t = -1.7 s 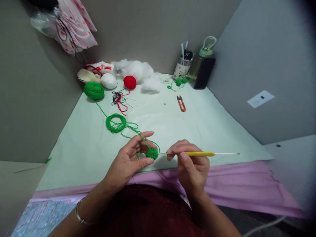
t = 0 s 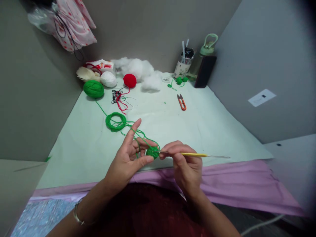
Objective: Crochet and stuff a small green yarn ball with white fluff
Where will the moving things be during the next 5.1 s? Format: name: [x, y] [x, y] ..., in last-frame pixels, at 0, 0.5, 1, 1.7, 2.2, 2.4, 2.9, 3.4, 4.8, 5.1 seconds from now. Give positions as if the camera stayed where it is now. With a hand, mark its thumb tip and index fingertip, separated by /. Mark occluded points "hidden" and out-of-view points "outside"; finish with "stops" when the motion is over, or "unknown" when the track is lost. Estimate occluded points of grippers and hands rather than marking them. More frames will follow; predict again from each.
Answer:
small green crocheted ball: [153, 153] [152, 152] [148, 155] [148, 157] [157, 159] [157, 160] [149, 157] [157, 155] stops
yellow-handled crochet hook: [195, 155] [196, 163] [192, 164] [189, 155] [194, 168] [197, 174] [197, 155] [192, 153] [187, 146] [189, 154]
left hand: [155, 155]/[139, 121] [155, 154]/[136, 119] [152, 158]/[135, 115] [154, 160]/[140, 118] [157, 155]/[150, 130] [155, 157]/[155, 132] [151, 155]/[151, 129] [157, 154]/[152, 129] [157, 152]/[153, 129] [155, 152]/[156, 132]
right hand: [174, 153]/[168, 154] [172, 155]/[164, 156] [167, 159]/[160, 159] [166, 156]/[160, 158] unknown

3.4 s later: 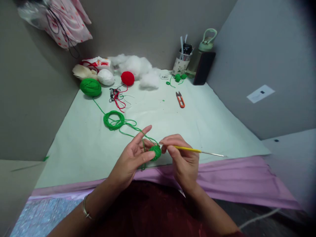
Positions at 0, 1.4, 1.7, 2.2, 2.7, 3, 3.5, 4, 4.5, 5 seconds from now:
small green crocheted ball: [156, 153] [155, 154] [155, 154] [149, 149] [149, 149] [150, 150] [149, 149] [149, 150] [148, 152] [154, 153]
yellow-handled crochet hook: [190, 149] [185, 143] [187, 151] [187, 144] [188, 141] [190, 144] [192, 146] [192, 146] [191, 145] [173, 179]
left hand: [155, 151]/[150, 126] [155, 150]/[151, 127] [153, 149]/[154, 130] [150, 145]/[154, 129] [151, 145]/[154, 131] [152, 146]/[153, 138] [152, 145]/[152, 141] [152, 148]/[151, 133] [154, 153]/[143, 119] [157, 149]/[149, 127]
right hand: [168, 145]/[163, 145] [165, 143]/[161, 143] [165, 145]/[161, 144] [168, 143]/[164, 143] [173, 141]/[168, 143] [172, 141]/[168, 140] [173, 143]/[168, 145] [172, 145]/[166, 146] [171, 146]/[165, 147] [158, 157]/[156, 153]

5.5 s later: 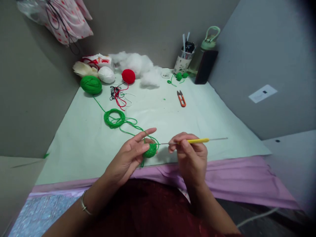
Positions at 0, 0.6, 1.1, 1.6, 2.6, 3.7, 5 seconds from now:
small green crocheted ball: [151, 149] [154, 151] [158, 146] [157, 147] [144, 153] [148, 151] [151, 148]
yellow-handled crochet hook: [196, 141] [184, 152] [184, 140] [179, 139] [184, 138] [192, 141] [169, 165]
left hand: [151, 144]/[154, 129] [158, 150]/[147, 121] [154, 142]/[156, 128] [157, 149]/[150, 126] [150, 144]/[156, 131] [152, 141]/[153, 127] [154, 140]/[148, 122]
right hand: [180, 141]/[176, 141] [162, 148]/[157, 144] [169, 137]/[164, 135] [167, 137]/[162, 136] [171, 138]/[166, 141] [171, 141]/[164, 141] [160, 145]/[153, 141]

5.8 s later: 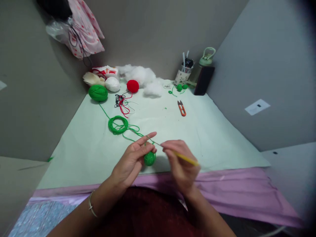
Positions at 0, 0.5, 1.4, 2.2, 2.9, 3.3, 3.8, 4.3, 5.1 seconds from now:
small green crocheted ball: [150, 158] [144, 136] [131, 108] [134, 113] [140, 119] [137, 119] [142, 130] [136, 124] [142, 119]
yellow-handled crochet hook: [187, 159] [162, 132] [124, 93] [133, 98] [141, 105] [143, 105] [170, 114] [161, 117] [172, 107]
orange thread snips: [182, 109] [182, 109] [151, 119] [164, 118] [153, 122] [161, 123] stops
left hand: [154, 143]/[155, 132] [150, 126]/[148, 128] [130, 98]/[131, 102] [133, 103]/[134, 106] [141, 109]/[142, 113] [139, 109]/[141, 111] [154, 123]/[151, 117] [147, 119]/[148, 118] [148, 118]/[149, 116]
right hand: [167, 149]/[160, 145] [165, 126]/[161, 118] [151, 122]/[150, 125] [162, 124]/[163, 125] [152, 126]/[154, 130] [158, 123]/[156, 112] [169, 107]/[160, 103] [151, 120]/[150, 127] [159, 109]/[158, 114]

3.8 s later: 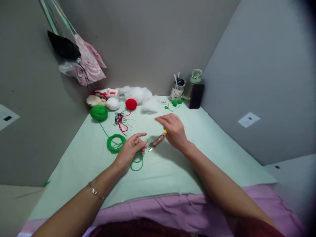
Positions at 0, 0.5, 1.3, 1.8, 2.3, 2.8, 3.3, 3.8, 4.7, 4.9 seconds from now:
small green crocheted ball: [139, 149] [133, 143] [139, 139] [140, 139] [140, 143] [141, 145] [140, 146] [141, 146] [142, 146] [138, 146]
yellow-handled crochet hook: [165, 132] [157, 135] [166, 126] [166, 126] [165, 127] [167, 127] [166, 127] [165, 128] stops
left hand: [149, 142]/[148, 136] [143, 138]/[145, 137] [144, 138]/[145, 135] [139, 135]/[144, 138] [146, 146]/[142, 138] [140, 141]/[146, 141] [143, 144]/[146, 144] [143, 145]/[148, 145] [144, 144]/[149, 143] [142, 147]/[144, 145]
right hand: [164, 125]/[155, 122] [146, 139]/[147, 146] [154, 128]/[153, 132] [154, 129]/[154, 132] [153, 129]/[154, 132] [154, 127]/[155, 131] [154, 129]/[154, 133] [152, 131]/[153, 134] stops

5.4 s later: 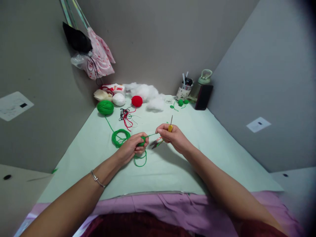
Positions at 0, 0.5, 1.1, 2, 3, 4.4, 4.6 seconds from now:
small green crocheted ball: [142, 141] [146, 141] [146, 141] [146, 139] [146, 137] [150, 140] [147, 141]
orange thread snips: [157, 142] [157, 142] [157, 142] [157, 142] [154, 135] [159, 137] [159, 138]
left hand: [147, 142]/[147, 142] [148, 139]/[151, 140] [147, 138]/[151, 140] [144, 135]/[151, 136] [149, 136]/[150, 135] [151, 139]/[153, 141] [150, 140]/[152, 140]
right hand: [157, 129]/[158, 134] [155, 134]/[152, 133] [160, 126]/[159, 130] [165, 132]/[162, 128] [153, 137]/[154, 139] stops

